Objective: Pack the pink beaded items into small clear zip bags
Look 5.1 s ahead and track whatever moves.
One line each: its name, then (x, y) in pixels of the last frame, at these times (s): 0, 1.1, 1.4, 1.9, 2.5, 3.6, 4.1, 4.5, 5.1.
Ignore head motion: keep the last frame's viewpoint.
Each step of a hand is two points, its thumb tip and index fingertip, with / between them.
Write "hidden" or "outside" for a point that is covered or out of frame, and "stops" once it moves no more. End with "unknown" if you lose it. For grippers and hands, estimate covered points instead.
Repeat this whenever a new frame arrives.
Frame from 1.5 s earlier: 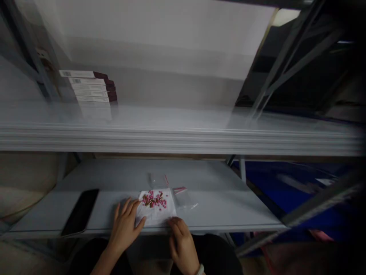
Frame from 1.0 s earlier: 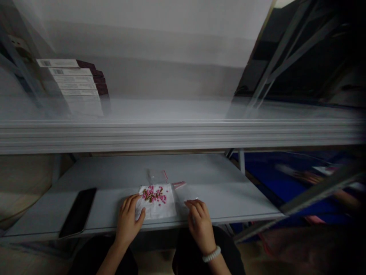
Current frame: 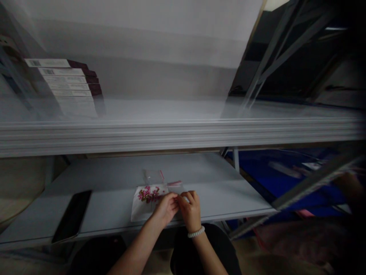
small clear zip bag with red seal: (178, 199) (152, 213) (143, 216) (142, 220) (147, 229) (145, 219) stops
left hand: (176, 194)/(176, 193) (147, 209)/(151, 206) (137, 216)/(140, 217) (134, 217)/(131, 209) (143, 229)/(144, 235) (149, 225)/(145, 208) (150, 221)/(147, 206) stops
right hand: (179, 197)/(176, 195) (159, 212)/(156, 202) (149, 214)/(150, 217) (149, 219)/(150, 222) (153, 224)/(152, 229) (159, 205)/(156, 205) (151, 208)/(149, 209) (165, 202)/(162, 203) (150, 211)/(147, 213)

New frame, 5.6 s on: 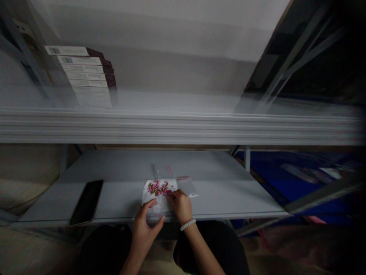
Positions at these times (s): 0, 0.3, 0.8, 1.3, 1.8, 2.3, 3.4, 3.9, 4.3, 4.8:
right hand: (171, 196)/(169, 197) (172, 195)/(169, 195) (166, 198)/(164, 200) (166, 193)/(164, 194) (173, 192)/(171, 194) (173, 193)/(172, 195) (157, 194)/(157, 193) (157, 194)/(155, 193) (158, 191)/(156, 190) (157, 210)/(153, 209)

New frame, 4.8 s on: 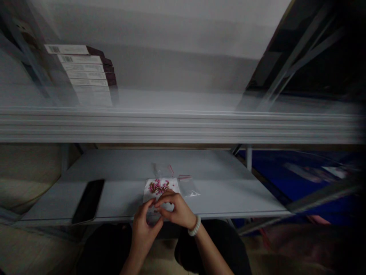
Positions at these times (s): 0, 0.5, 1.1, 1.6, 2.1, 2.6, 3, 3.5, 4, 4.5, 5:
small clear zip bag with red seal: (154, 214) (161, 216) (160, 218) (160, 219) (156, 218) (154, 219) (145, 221) (120, 207) (116, 193) (118, 197) (118, 197)
small bunch of pink beaded items: hidden (163, 225) hidden hidden hidden hidden hidden (122, 215) (116, 201) stops
left hand: (158, 215)/(153, 199) (157, 215)/(154, 205) (150, 212)/(149, 215) (158, 214)/(162, 215) (153, 211)/(153, 215) (144, 210)/(147, 218) (141, 213)/(143, 218) (116, 194)/(121, 195) (116, 183)/(121, 184) (142, 185)/(147, 181) (190, 195)/(194, 192)
right hand: (158, 209)/(154, 209) (170, 212)/(168, 213) (172, 208)/(170, 208) (169, 214)/(167, 216) (167, 214)/(166, 220) (167, 214)/(169, 221) (148, 214)/(147, 216) (127, 195)/(124, 198) (127, 183)/(123, 185) (180, 185)/(175, 180) (206, 203)/(200, 194)

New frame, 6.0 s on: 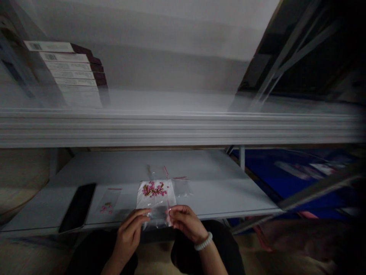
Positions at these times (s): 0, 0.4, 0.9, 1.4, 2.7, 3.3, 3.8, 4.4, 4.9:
small clear zip bag with red seal: (158, 216) (154, 223) (154, 223) (153, 224) (153, 217) (152, 215) (152, 212) stops
left hand: (139, 222)/(150, 221) (148, 220)/(148, 225) (148, 228)/(150, 233) (158, 232)/(155, 208) (157, 216)/(155, 203) (157, 215)/(155, 203) (158, 213)/(155, 202) stops
right hand: (170, 211)/(167, 213) (154, 220)/(157, 223) (159, 223)/(158, 227) (162, 221)/(160, 223) (156, 207)/(155, 207) (171, 185)/(170, 186) (157, 201)/(156, 199) (169, 190)/(166, 190) (157, 203)/(156, 202)

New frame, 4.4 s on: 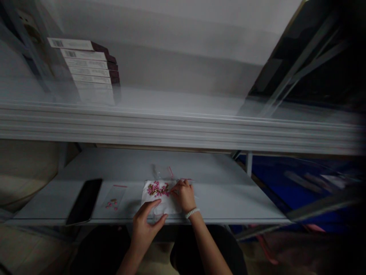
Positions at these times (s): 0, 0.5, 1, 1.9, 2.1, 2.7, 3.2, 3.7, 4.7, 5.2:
left hand: (163, 212)/(161, 202) (164, 212)/(161, 202) (163, 214)/(161, 202) (163, 212)/(161, 201) (163, 212)/(161, 201) (163, 211)/(160, 200) (165, 216)/(162, 205) (166, 214)/(164, 203) (161, 212)/(163, 200) (152, 210)/(150, 209)
right hand: (173, 192)/(171, 191) (164, 204)/(163, 202) (173, 191)/(171, 191) (174, 188)/(172, 189) (172, 194)/(171, 194) (161, 205)/(160, 205) (170, 186)/(167, 186) (170, 186)/(167, 187) (164, 215)/(163, 211) (171, 212)/(168, 213)

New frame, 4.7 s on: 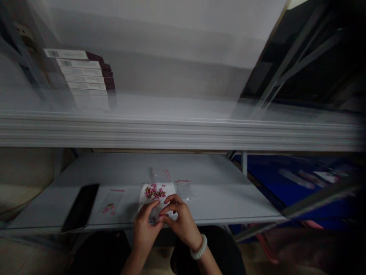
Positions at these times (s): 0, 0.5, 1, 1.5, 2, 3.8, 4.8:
small clear zip bag with red seal: (157, 215) (157, 220) (156, 220) (156, 222) (154, 224) (127, 205) (126, 204)
small bunch of pink beaded items: hidden (159, 229) hidden hidden hidden (125, 213) (124, 209)
left hand: (158, 215)/(160, 203) (149, 212)/(147, 212) (143, 214)/(142, 211) (155, 216)/(158, 219) (147, 214)/(148, 223) (119, 205)/(126, 203) (181, 204)/(181, 198)
right hand: (161, 217)/(159, 214) (167, 214)/(164, 215) (166, 210)/(176, 212) (164, 215)/(169, 220) (165, 217)/(169, 224) (131, 195)/(131, 192) (190, 192)/(186, 189)

